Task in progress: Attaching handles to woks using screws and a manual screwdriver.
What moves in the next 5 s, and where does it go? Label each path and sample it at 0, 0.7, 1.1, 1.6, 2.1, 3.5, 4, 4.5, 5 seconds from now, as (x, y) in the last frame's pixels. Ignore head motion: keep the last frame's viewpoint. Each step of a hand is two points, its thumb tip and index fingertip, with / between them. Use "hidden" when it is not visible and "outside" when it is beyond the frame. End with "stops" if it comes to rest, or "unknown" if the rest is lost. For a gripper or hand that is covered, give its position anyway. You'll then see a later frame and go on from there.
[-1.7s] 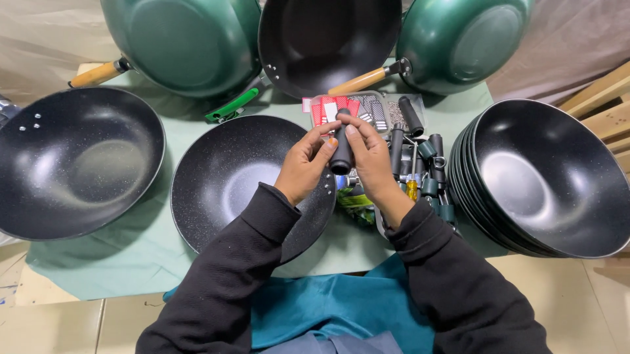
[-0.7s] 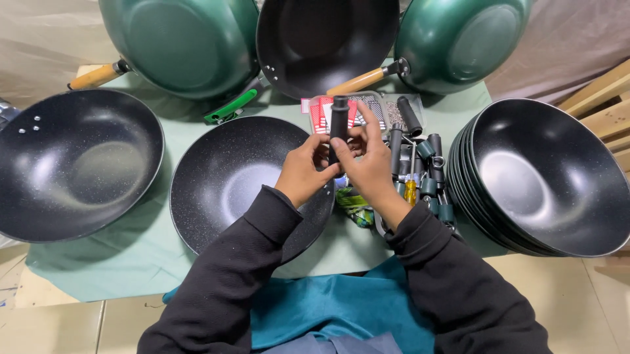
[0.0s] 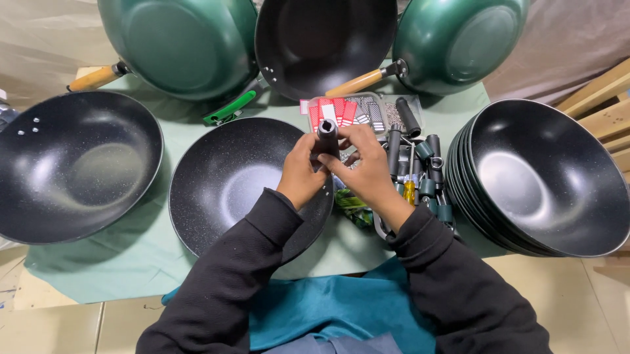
black cylindrical wok handle: (327, 141) (341, 145) (355, 146) (363, 143) (380, 134) (386, 141) (392, 144) (361, 178) (364, 175)
left hand: (329, 162)/(327, 142) (333, 163)/(334, 140) (346, 164)/(347, 143) (350, 171)/(353, 153) (345, 194)/(344, 166) (348, 191)/(344, 176) (345, 190)/(340, 176) (335, 195)/(334, 165) (333, 193)/(334, 167)
right hand: (320, 156)/(334, 134) (330, 154)/(344, 140) (342, 154)/(349, 135) (357, 139)/(356, 129) (364, 136)/(381, 121) (380, 136)/(389, 118) (389, 133)/(392, 122) (339, 179)/(346, 169) (345, 180)/(349, 166)

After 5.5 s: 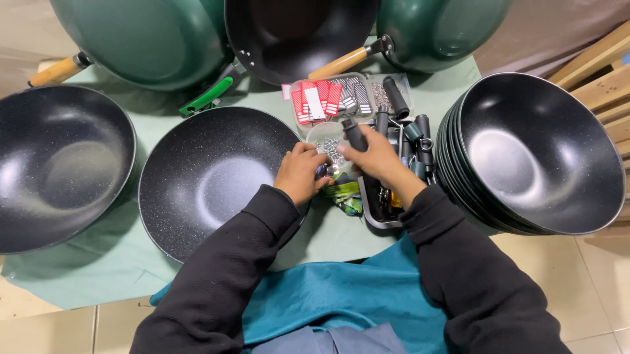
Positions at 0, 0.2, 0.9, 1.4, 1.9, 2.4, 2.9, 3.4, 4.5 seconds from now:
black cylindrical wok handle: (360, 149) (363, 139) (361, 144) (368, 164) (368, 161) (368, 164) (366, 165) (361, 166) (360, 166)
right hand: (340, 148)/(345, 138) (350, 137)/(348, 123) (350, 155)/(349, 131) (362, 176)/(358, 160) (362, 173)/(355, 158) (362, 176)/(354, 161) (357, 177)/(350, 161) (350, 178)/(345, 161) (346, 177)/(343, 161)

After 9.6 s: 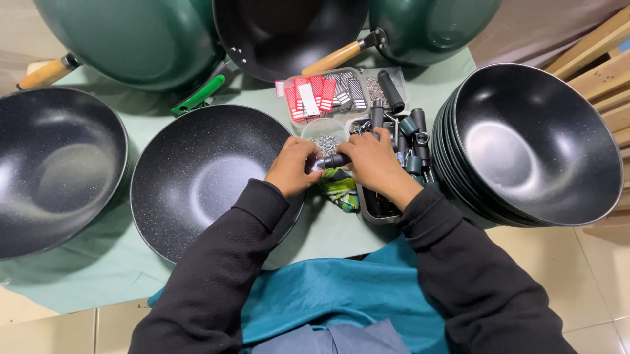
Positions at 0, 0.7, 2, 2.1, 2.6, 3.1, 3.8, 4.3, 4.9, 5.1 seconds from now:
right hand: (346, 168)/(343, 155) (341, 167)/(338, 153) (357, 165)/(351, 149) (357, 165)/(351, 149) (357, 164)/(350, 147) (360, 161)/(354, 145) (354, 162)/(348, 148) (403, 128)/(406, 122) (405, 131)/(406, 126) (405, 136)/(408, 127)

